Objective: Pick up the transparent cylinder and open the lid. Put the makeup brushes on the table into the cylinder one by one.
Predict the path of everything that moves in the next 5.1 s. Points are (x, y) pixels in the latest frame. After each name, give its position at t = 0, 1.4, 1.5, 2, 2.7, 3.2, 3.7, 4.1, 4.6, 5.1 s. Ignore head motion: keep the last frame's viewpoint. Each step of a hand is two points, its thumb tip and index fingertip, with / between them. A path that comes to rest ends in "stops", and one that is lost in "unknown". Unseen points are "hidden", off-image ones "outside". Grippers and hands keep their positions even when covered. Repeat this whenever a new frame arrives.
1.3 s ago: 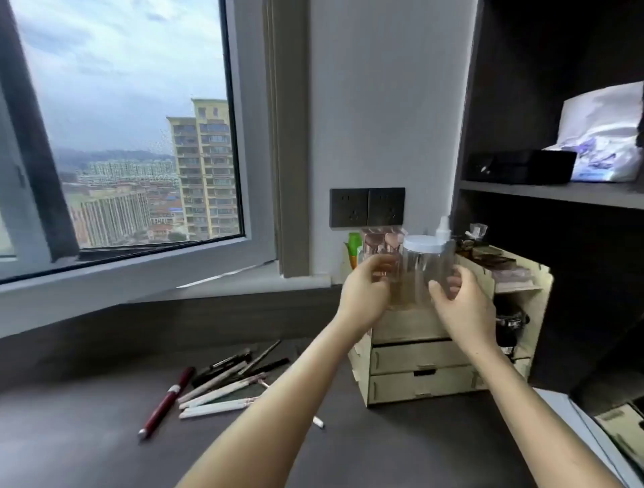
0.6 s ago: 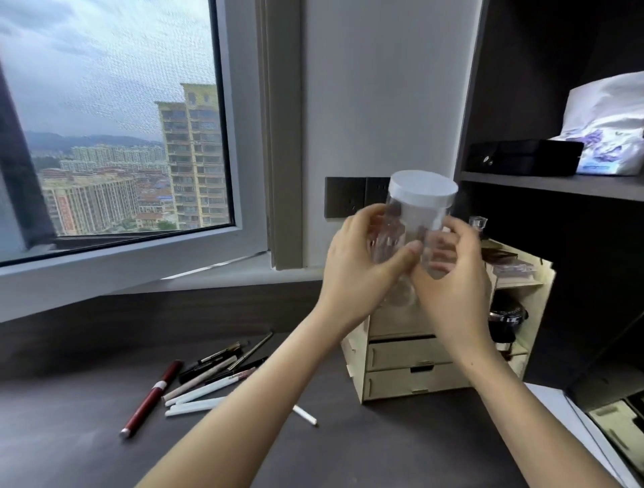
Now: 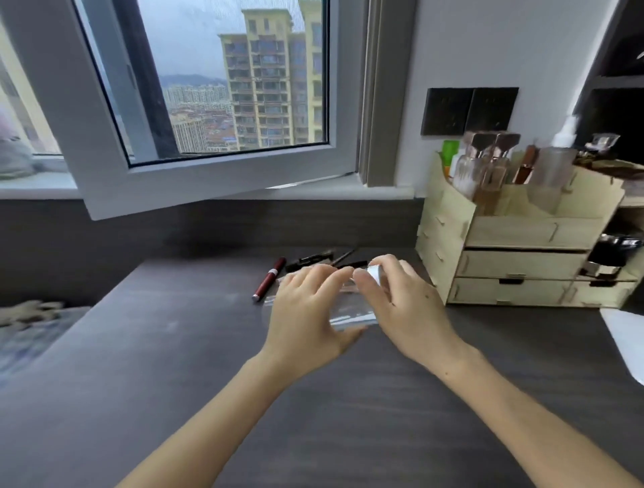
transparent cylinder jar: (317, 305) (242, 282) (244, 283) (249, 282) (265, 289) (244, 282) (251, 285) (255, 291) (223, 279) (194, 286)
white round lid: (375, 282) (365, 332) stops
slim white makeup brush: (380, 301) (380, 301) (366, 289) (370, 227) (271, 308) hidden hidden hidden hidden hidden
silver makeup pencil: hidden (367, 266) (367, 266) (367, 266) (375, 264) (379, 262) (302, 236) (272, 290) hidden hidden
left hand: (369, 322)/(354, 274) (255, 270)/(238, 259) (260, 273)/(238, 258) (275, 288)/(243, 253) (284, 301)/(255, 260) (267, 290)/(235, 257) (274, 296)/(241, 258) (274, 298)/(249, 267) (253, 283)/(214, 256) (220, 273)/(181, 260)
right hand: (356, 269)/(363, 272) (387, 306)/(389, 302) (374, 287)/(375, 284) (361, 227)/(361, 225) (319, 257)/(307, 269) (378, 273)/(384, 274) (281, 244)/(283, 246) (256, 286)/(276, 299) (301, 256)/(294, 261) (256, 282)/(260, 282)

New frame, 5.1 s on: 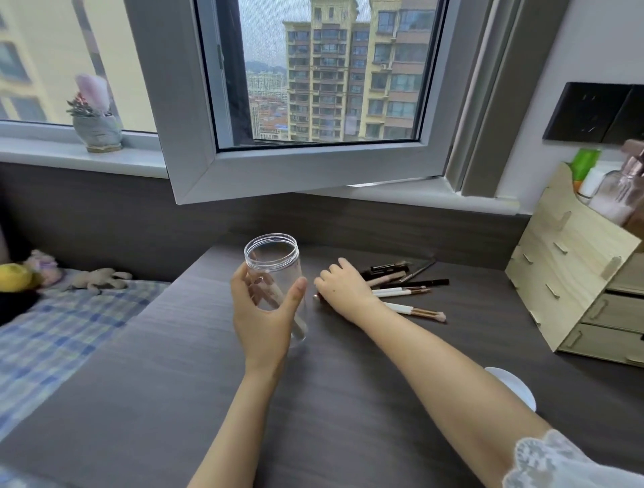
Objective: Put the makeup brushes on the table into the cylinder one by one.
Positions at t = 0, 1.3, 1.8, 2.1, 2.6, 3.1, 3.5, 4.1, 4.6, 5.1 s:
transparent cylinder jar: (277, 291) (339, 307) (325, 293) (327, 292) (336, 300) (347, 312) (341, 305) (323, 289) (331, 293) (352, 317)
thick dark red makeup pen: hidden (355, 315) (334, 306) (334, 307) (339, 313) (348, 327) (344, 316) hidden hidden hidden
slim black makeup pencil: (418, 284) (418, 284) (418, 284) (418, 285) (427, 290) (431, 328) (357, 323) hidden hidden hidden
pale pink makeup pencil: (385, 279) (385, 279) (385, 279) (385, 279) (385, 279) (385, 279) (378, 281) (371, 282) (408, 242) (365, 321)
left hand: (306, 281)/(264, 259) (366, 331)/(343, 274) (345, 314)/(318, 266) (346, 315)/(319, 268) (355, 320)/(327, 270) (367, 329)/(345, 279) (359, 326)/(335, 274) (342, 309)/(313, 265) (349, 313)/(320, 267) (371, 337)/(353, 281)
right hand: (326, 288)/(328, 287) (358, 308)/(367, 294) (439, 298)/(437, 276) (454, 283)/(445, 282) (455, 290)/(456, 290) (442, 302)/(434, 298) (398, 281)/(380, 284) (408, 294)/(401, 292) (438, 252)/(436, 249) (388, 309)/(371, 299)

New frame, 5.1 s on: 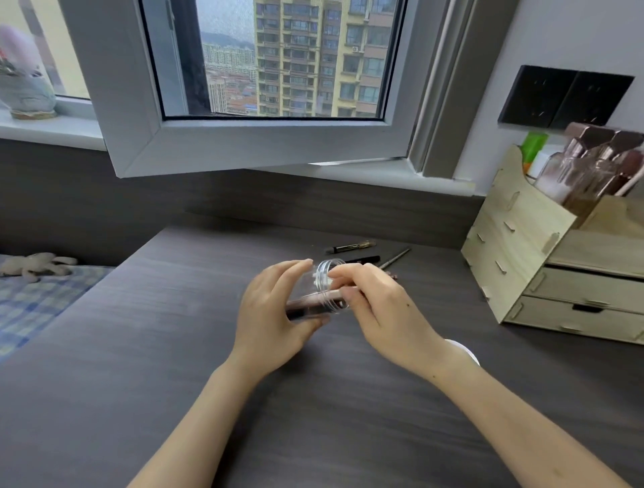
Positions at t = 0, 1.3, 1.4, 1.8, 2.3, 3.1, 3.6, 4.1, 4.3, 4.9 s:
transparent cylinder jar: (310, 295) (303, 283) (303, 284) (302, 284) (281, 269) (293, 278) (303, 284) (266, 262) (267, 262) (292, 274)
long thin silver makeup pencil: (394, 259) (407, 239) (385, 241) (343, 255) (295, 273) hidden hidden (281, 263) (283, 264) hidden
black makeup pen with lettering: (360, 262) (360, 262) (358, 262) (354, 263) (350, 263) (349, 266) (302, 290) hidden hidden hidden
gold and black makeup pen: (351, 247) (351, 247) (351, 247) (351, 247) (351, 247) (351, 247) (347, 247) (344, 247) (341, 247) (386, 199)
left hand: (329, 314)/(311, 259) (319, 305)/(296, 251) (320, 305)/(296, 253) (322, 305)/(296, 251) (301, 292)/(268, 245) (314, 300)/(286, 247) (323, 309)/(296, 253) (289, 280)/(251, 241) (291, 281)/(252, 242) (312, 295)/(279, 249)
right hand: (344, 286)/(329, 276) (405, 238)/(409, 235) (387, 232)/(377, 238) (331, 252)/(327, 256) (374, 252)/(366, 248) (378, 264)/(364, 258) (327, 263)/(320, 275) (368, 246)/(357, 235) (367, 246)/(361, 241) (349, 227)/(353, 217)

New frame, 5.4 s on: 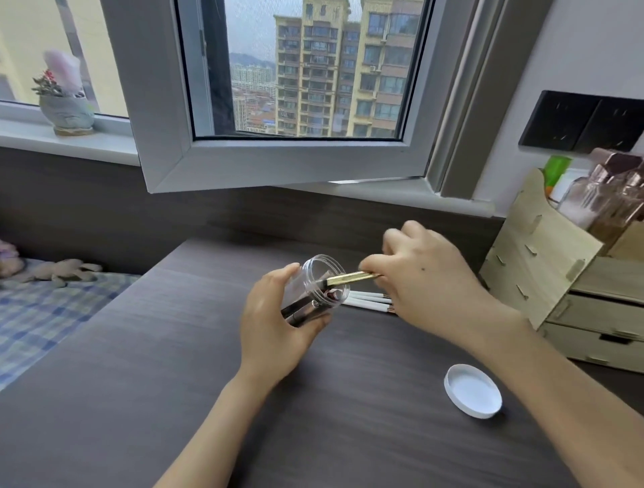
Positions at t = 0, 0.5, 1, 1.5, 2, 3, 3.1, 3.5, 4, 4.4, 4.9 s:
transparent cylinder jar: (310, 293) (297, 284) (303, 290) (310, 294) (329, 313) (308, 292) (310, 293) (322, 303) (310, 291) (305, 288) (319, 301)
white fluffy makeup brush: (370, 305) (370, 305) (374, 307) (404, 291) (341, 309) (316, 299) (318, 299) (327, 314) (318, 294) (311, 290) hidden
white makeup brush with rose-gold ferrule: hidden (381, 303) (381, 303) (381, 303) (381, 307) (382, 312) (387, 307) (374, 291) hidden hidden hidden
left hand: (329, 315)/(299, 265) (316, 310)/(287, 263) (323, 314)/(294, 266) (326, 319)/(300, 267) (348, 333)/(328, 279) (331, 316)/(298, 265) (330, 316)/(298, 264) (339, 328)/(318, 272) (330, 316)/(300, 266) (326, 312)/(295, 264) (338, 325)/(313, 271)
right hand: (389, 290)/(373, 279) (402, 244)/(394, 255) (410, 312)/(414, 309) (451, 301)/(448, 303) (370, 300)/(368, 300) (417, 311)/(420, 314) (431, 305)/(431, 314) (434, 283)/(432, 292) (395, 257)/(382, 263) (406, 318)/(411, 317) (420, 285)/(418, 288)

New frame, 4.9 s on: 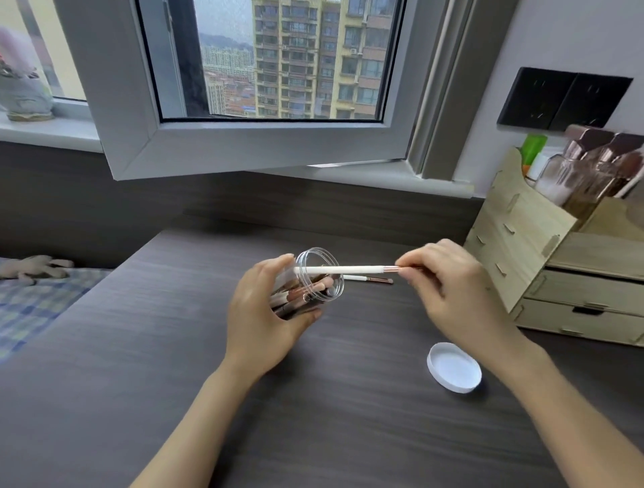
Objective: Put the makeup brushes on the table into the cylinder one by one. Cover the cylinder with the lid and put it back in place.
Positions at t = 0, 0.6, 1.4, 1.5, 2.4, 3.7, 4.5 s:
transparent cylinder jar: (300, 287) (295, 279) (296, 282) (299, 283) (308, 287) (389, 358) (375, 346)
white round lid: (454, 367) (454, 367) (454, 367) (454, 367) (461, 370) (457, 293) (435, 294)
white small-tipped makeup brush: (363, 279) (363, 279) (378, 237) (365, 250) hidden hidden hidden
left hand: (321, 310)/(294, 256) (315, 303)/(285, 251) (316, 307)/(285, 254) (318, 307)/(290, 253) (340, 312)/(307, 259) (416, 339)/(400, 292) (421, 344)/(387, 295)
right hand: (401, 266)/(399, 270) (391, 254)/(384, 260) (437, 237)/(429, 245) (420, 243)/(414, 249) (439, 388)/(430, 331) (437, 294)/(417, 268) (398, 278)/(381, 219)

